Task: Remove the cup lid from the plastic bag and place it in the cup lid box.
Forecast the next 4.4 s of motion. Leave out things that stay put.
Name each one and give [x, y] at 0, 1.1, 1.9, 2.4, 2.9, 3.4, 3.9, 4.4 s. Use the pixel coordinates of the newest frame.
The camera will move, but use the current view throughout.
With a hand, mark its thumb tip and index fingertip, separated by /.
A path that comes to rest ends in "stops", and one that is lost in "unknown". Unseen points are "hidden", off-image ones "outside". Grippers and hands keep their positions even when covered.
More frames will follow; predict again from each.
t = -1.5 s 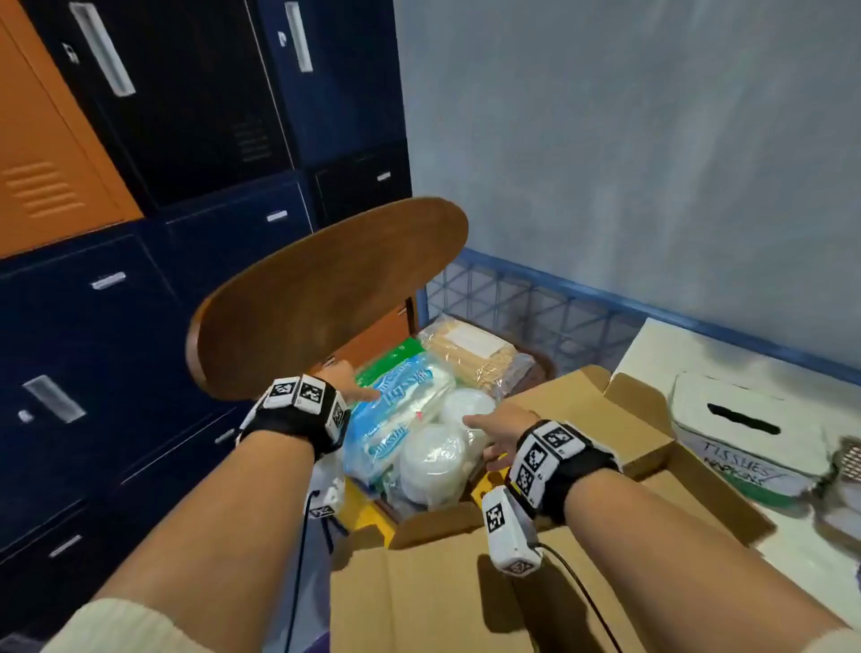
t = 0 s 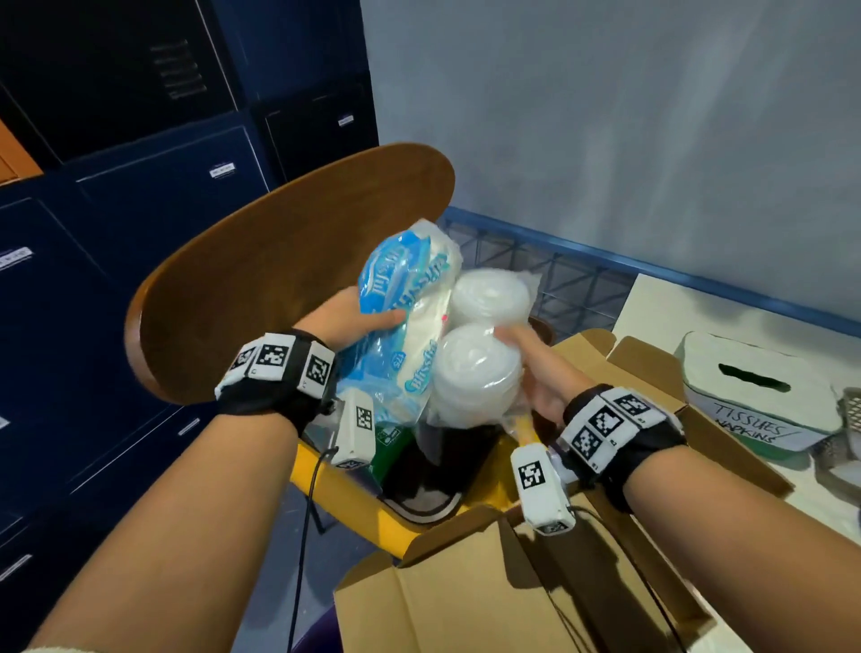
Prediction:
blue and white tissue pack: [401, 320] outside [798, 603] outside [829, 639] stops
clear plastic zip bag: [480, 353] outside outside outside hidden hidden hidden hidden
stack of white cup lids: [475, 374] outside outside outside hidden hidden hidden hidden
stack of white cup lids: [490, 302] outside outside outside hidden hidden hidden hidden
pack of green straws: [387, 447] [387, 447] [387, 447] [387, 447] [387, 447] [387, 447] [379, 390] [382, 397]
left hand: [408, 321]/[405, 311] outside [836, 613]/[790, 572] outside/[838, 514] [553, 276]/[491, 222] [339, 378]/[283, 371] [348, 410]/[289, 383] [357, 422]/[322, 397]
right hand: [491, 332]/[491, 323] outside outside outside [755, 416]/[737, 383] [443, 356]/[449, 352] [412, 378]/[437, 377] [397, 383]/[421, 390]

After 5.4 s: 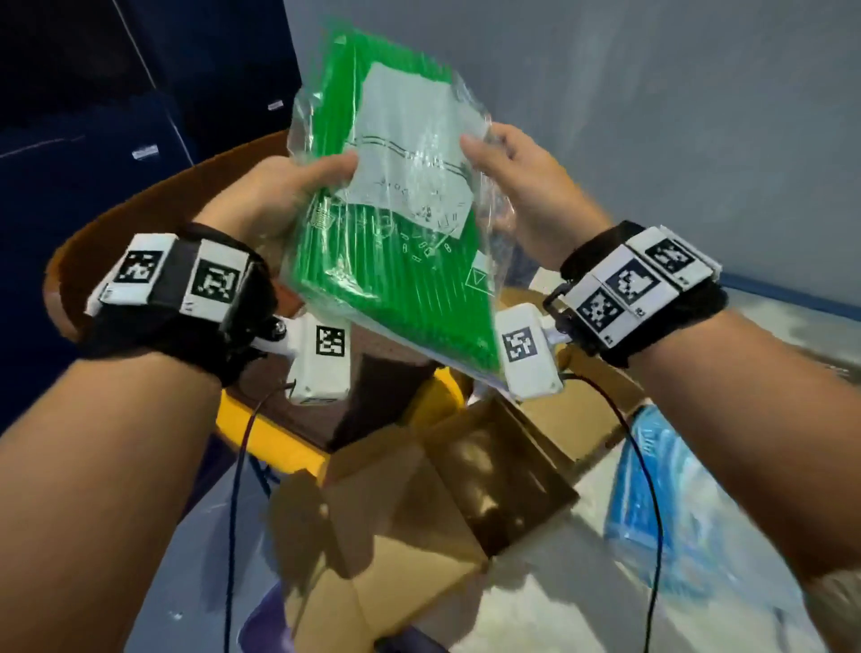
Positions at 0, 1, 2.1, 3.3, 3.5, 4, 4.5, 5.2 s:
pack of green straws: [401, 202] outside outside hidden hidden hidden hidden outside
pack of wooden stirrers: [392, 289] [392, 289] [392, 289] [392, 289] [392, 289] [377, 288] [369, 255] [607, 220]
left hand: [368, 150]/[361, 180] outside outside [390, 265]/[381, 279] [397, 282]/[382, 301] [393, 293]/[391, 306] [384, 261]/[384, 271] [617, 241]/[623, 237]
right hand: [457, 144]/[457, 141] outside outside [423, 243]/[432, 250] [410, 276]/[424, 272] [393, 296]/[412, 303] [390, 252]/[408, 259] [693, 183]/[644, 224]

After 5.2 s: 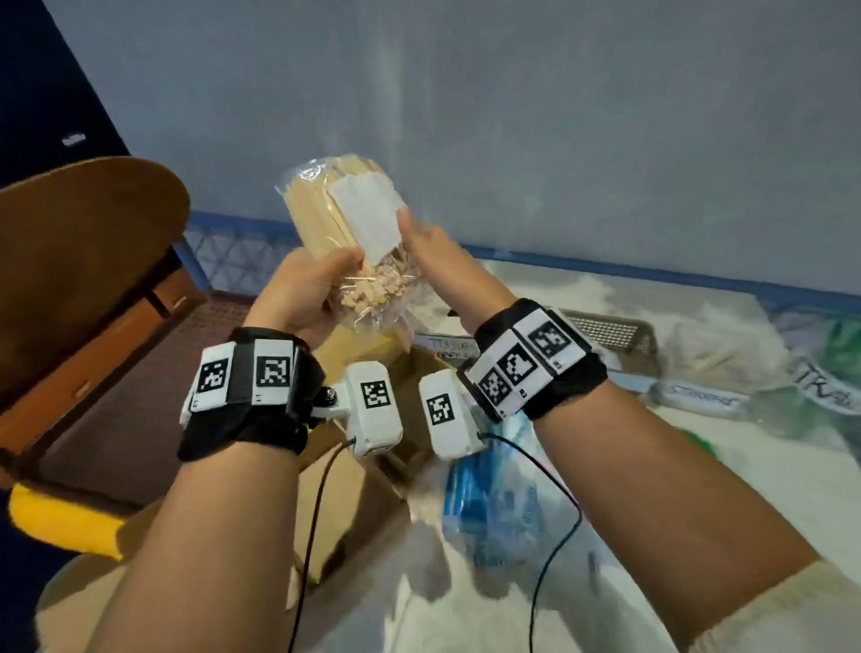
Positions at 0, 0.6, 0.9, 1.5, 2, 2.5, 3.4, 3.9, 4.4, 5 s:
clear plastic zip bag: [592, 467] [592, 467] [592, 467] [592, 467] [592, 467] [602, 471] [606, 424] [688, 388] [705, 421] [675, 502]
stack of white cup lids: hidden hidden [598, 501] [598, 501] [598, 501] [607, 505] [616, 466] [675, 422] [687, 484] [649, 534]
stack of white cup lids: [580, 427] [580, 427] [580, 427] [580, 427] [580, 427] [583, 426] [590, 378] [616, 377] [646, 375] [629, 455]
pack of wooden stirrers: [352, 236] [741, 461] [845, 533] [818, 542] [851, 547] stops
left hand: [361, 255]/[373, 249] [719, 442]/[720, 443] [853, 522]/[807, 498] [806, 545]/[738, 497] [815, 541]/[791, 475] [618, 454]/[559, 420] [642, 408]/[566, 383] [614, 343]/[675, 366] [641, 390]/[664, 410] [642, 457]/[579, 446]
right hand: [391, 197]/[395, 234] [742, 448]/[753, 430] outside [850, 536]/[844, 525] [855, 535]/outside [663, 474]/[665, 454] [620, 432]/[619, 411] [673, 467]/[719, 380] [708, 451]/[774, 373] [745, 485]/[728, 475]

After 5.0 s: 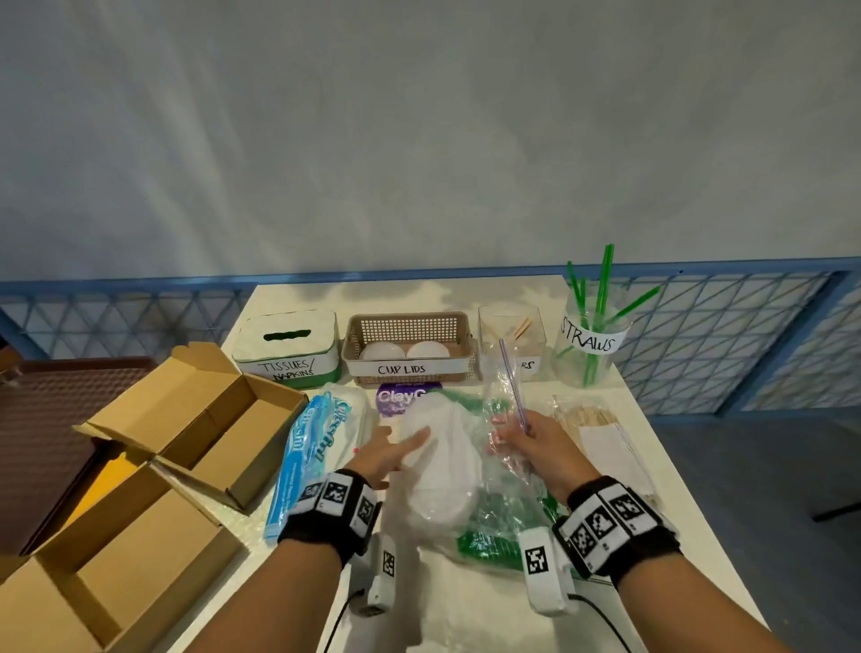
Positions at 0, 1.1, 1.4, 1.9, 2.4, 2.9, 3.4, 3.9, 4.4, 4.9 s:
clear plastic zip bag: [464, 458] [453, 431] [453, 435] [432, 469] [423, 473] [421, 468] [420, 456] [439, 454] [432, 452] [432, 464]
stack of white cup lids: [445, 491] [432, 477] [424, 491] [427, 476] [423, 478] [419, 472] [420, 462] [430, 452] [443, 438] [471, 314]
stack of white cup lids: [439, 428] [433, 419] [432, 427] [411, 425] stops
left hand: [430, 426]/[399, 431] [422, 405]/[424, 408] [434, 425]/[425, 422] [422, 426]/[406, 442] [393, 454]/[390, 459] [392, 450]/[400, 461] [383, 433]/[373, 419] [386, 416]/[400, 397] [374, 428]/[401, 403] [376, 304]/[389, 343]
right hand: [500, 427]/[490, 422] [535, 436]/[532, 421] [529, 430]/[516, 419] [426, 462]/[447, 449] [414, 483]/[437, 465] [406, 480]/[421, 481] [395, 471]/[433, 449] [409, 452]/[428, 441] [440, 443]/[449, 402] [475, 309]/[483, 280]

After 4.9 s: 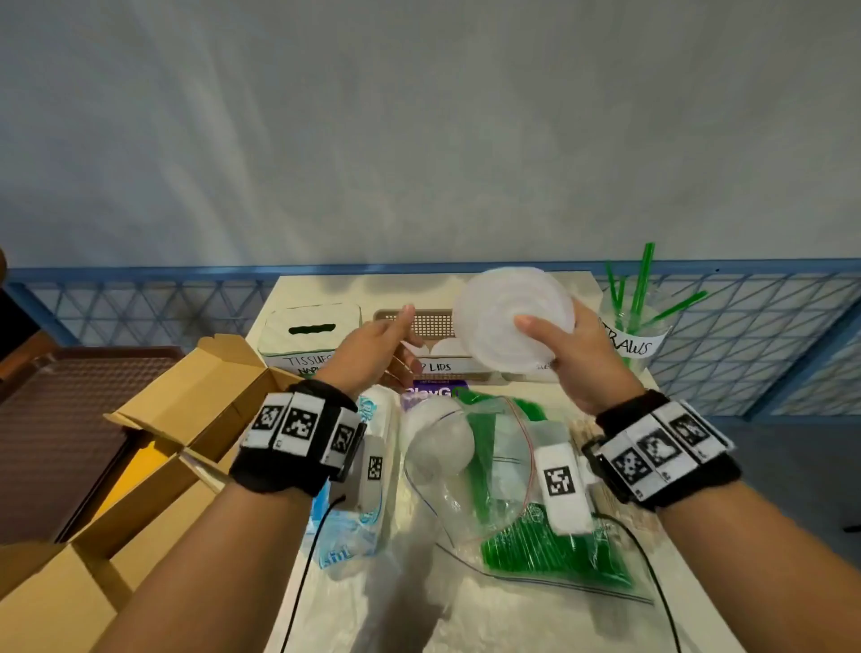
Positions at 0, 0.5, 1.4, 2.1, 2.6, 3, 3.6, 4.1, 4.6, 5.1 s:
stack of white cup lids: [513, 319] [441, 305] [407, 297] [409, 328] [410, 333] [409, 333] [409, 332] [406, 333] [400, 331] [395, 332]
left hand: [412, 305]/[422, 345] [431, 259]/[453, 293] [414, 275]/[401, 294] [411, 315]/[393, 316] [387, 316]/[389, 323] [386, 318]/[385, 329] [395, 311]/[393, 340] [391, 312]/[394, 339] [379, 322]/[377, 314] [382, 311]/[371, 290]
right hand: [518, 314]/[526, 283] [449, 342]/[427, 275] [418, 285]/[412, 300] [416, 319]/[417, 334] [426, 321]/[427, 339] [421, 325]/[423, 339] [417, 318]/[423, 336] [411, 316]/[416, 334] [417, 325]/[417, 340] [418, 307]/[424, 318]

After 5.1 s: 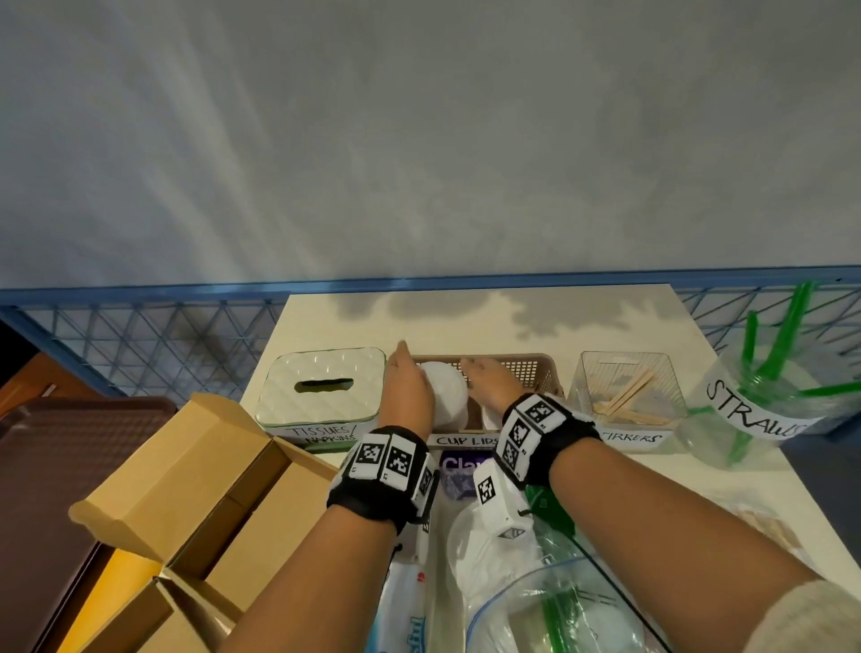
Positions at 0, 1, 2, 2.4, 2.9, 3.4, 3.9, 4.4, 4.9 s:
clear plastic zip bag: [527, 586] [516, 590] [501, 569] [512, 577] [498, 559] [507, 563] stops
stack of white cup lids: [492, 549] [508, 568] [503, 555] [554, 541] [568, 554] [565, 425] [522, 383] [518, 361] [507, 388]
left hand: [416, 370]/[400, 338] [479, 536]/[466, 529] [451, 501]/[444, 486] [500, 495]/[485, 482] [455, 476]/[438, 460] [493, 370]/[560, 456] [514, 348]/[526, 367] [512, 351]/[503, 337] [512, 379]/[507, 375]
right hand: [462, 358]/[467, 365] [500, 588]/[518, 563] [506, 560]/[511, 529] [566, 554]/[557, 510] [619, 567]/[581, 538] [561, 453]/[605, 372] [546, 432]/[526, 338] [564, 327]/[535, 351] [533, 363]/[523, 380]

